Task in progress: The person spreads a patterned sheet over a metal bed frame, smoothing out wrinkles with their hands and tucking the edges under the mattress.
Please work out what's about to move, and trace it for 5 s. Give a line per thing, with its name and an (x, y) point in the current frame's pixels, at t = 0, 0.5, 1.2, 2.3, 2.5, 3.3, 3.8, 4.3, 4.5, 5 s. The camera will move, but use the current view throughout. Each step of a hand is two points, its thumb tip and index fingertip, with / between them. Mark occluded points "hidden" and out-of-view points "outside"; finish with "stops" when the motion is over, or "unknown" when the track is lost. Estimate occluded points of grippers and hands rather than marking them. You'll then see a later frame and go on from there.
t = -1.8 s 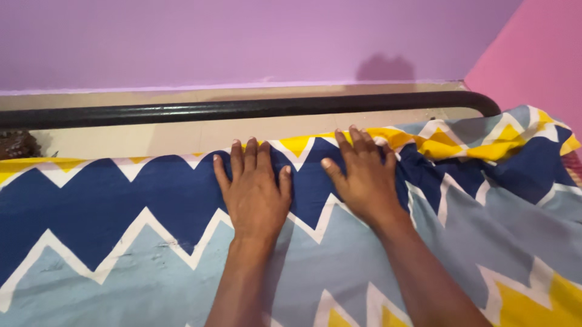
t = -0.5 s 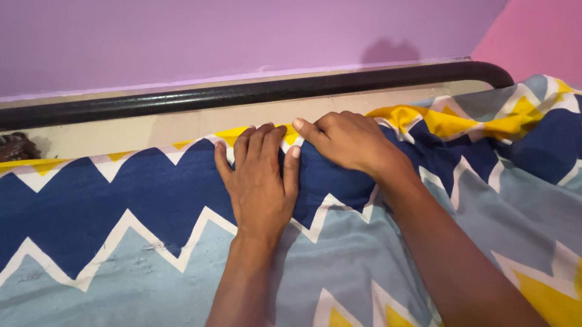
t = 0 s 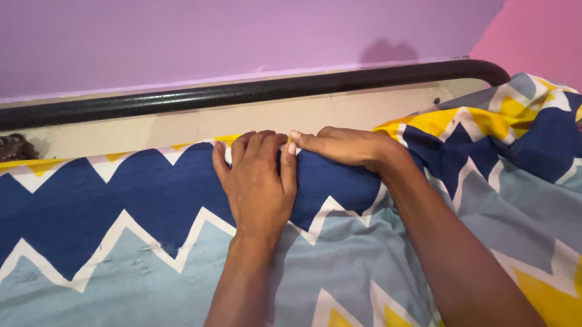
zigzag patterned bedsheet: (306, 223) (305, 227) (307, 239) (326, 232) (335, 230) (338, 224) (337, 233) (341, 236) (342, 241) (353, 249)
left hand: (291, 144)/(285, 139) (286, 150)/(279, 131) (296, 165)/(283, 134) (318, 180)/(306, 138) (323, 175)/(312, 133) (332, 174)/(311, 135) (334, 173)/(310, 136) (334, 172)/(310, 135) (334, 172)/(311, 137) (336, 166)/(317, 139)
right hand: (294, 135)/(306, 157) (297, 138)/(300, 130) (294, 176)/(290, 146) (323, 153)/(328, 127) (329, 152)/(329, 128) (371, 142)/(371, 118) (372, 139)/(370, 115) (357, 148)/(360, 127) (356, 149)/(360, 129) (361, 146)/(366, 129)

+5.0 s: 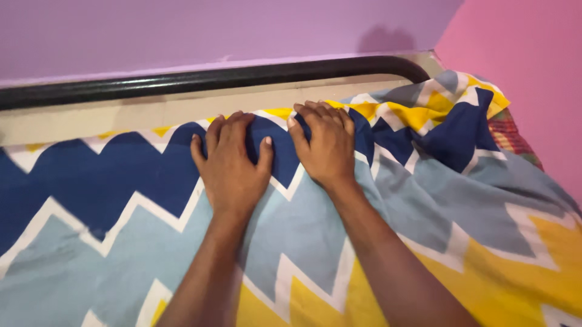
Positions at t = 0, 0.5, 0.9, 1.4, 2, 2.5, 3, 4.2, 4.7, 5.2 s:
zigzag patterned bedsheet: (286, 213) (289, 210) (286, 205) (285, 194) (291, 181) (292, 176) (293, 178) (277, 169) (280, 177) (284, 177)
left hand: (268, 140)/(250, 116) (270, 134)/(253, 110) (267, 135)/(246, 111) (273, 127)/(241, 110) (272, 128)/(243, 114) (273, 132)/(243, 114) (274, 130)/(244, 112) (263, 109)/(253, 84) (266, 112)/(256, 87) (275, 116)/(258, 89)
right hand: (292, 122)/(298, 106) (298, 113)/(301, 97) (296, 115)/(294, 101) (285, 130)/(284, 110) (283, 131)/(283, 111) (284, 129)/(282, 109) (284, 126)/(282, 108) (332, 90)/(329, 74) (331, 91)/(344, 90) (344, 81)/(355, 81)

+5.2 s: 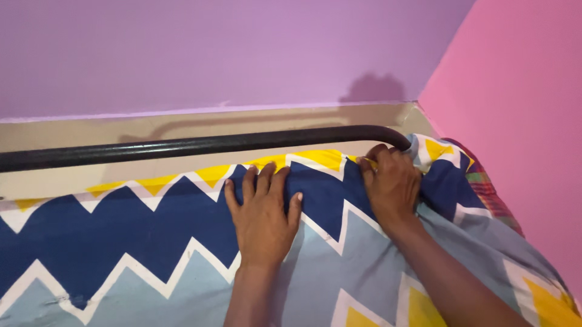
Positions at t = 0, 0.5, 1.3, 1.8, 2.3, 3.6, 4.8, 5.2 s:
zigzag patterned bedsheet: (305, 250) (303, 250) (284, 231) (281, 225) (281, 224) (280, 237) (343, 250) (343, 253)
left hand: (299, 193)/(283, 167) (297, 193)/(283, 167) (354, 186)/(326, 156) (354, 191)/(326, 156) (355, 193)/(339, 157) stops
right hand: (360, 160)/(370, 160) (347, 174)/(358, 149) (397, 165)/(404, 151) (436, 164)/(456, 154) (454, 124)/(461, 123) (448, 137)/(460, 141) (480, 155)/(485, 166) (470, 153)/(481, 160)

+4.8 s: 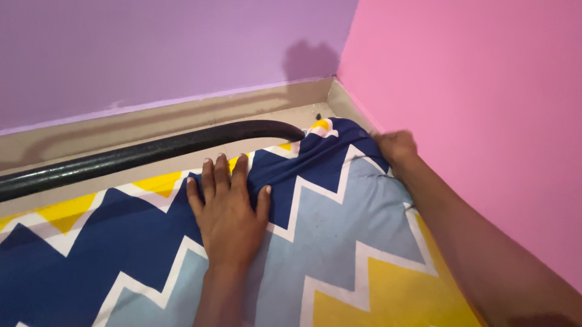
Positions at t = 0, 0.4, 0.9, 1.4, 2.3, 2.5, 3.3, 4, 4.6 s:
zigzag patterned bedsheet: (268, 245) (269, 247) (268, 247) (268, 249) (270, 254) (272, 261) (256, 239) (260, 224) (262, 224)
left hand: (267, 188)/(240, 157) (266, 188)/(238, 156) (267, 190)/(241, 159) (268, 187)/(239, 159) (265, 191)/(234, 161) (279, 192)/(270, 169) (325, 189)/(328, 155) (327, 191)/(326, 155) (327, 193)/(324, 157)
right hand: (375, 131)/(380, 139) (367, 130)/(377, 136) (336, 138)/(361, 144) (347, 123)/(343, 144) (315, 162)/(343, 137) (318, 161)/(345, 134) (346, 168)/(366, 147) (344, 165)/(363, 144) (342, 167)/(364, 145)

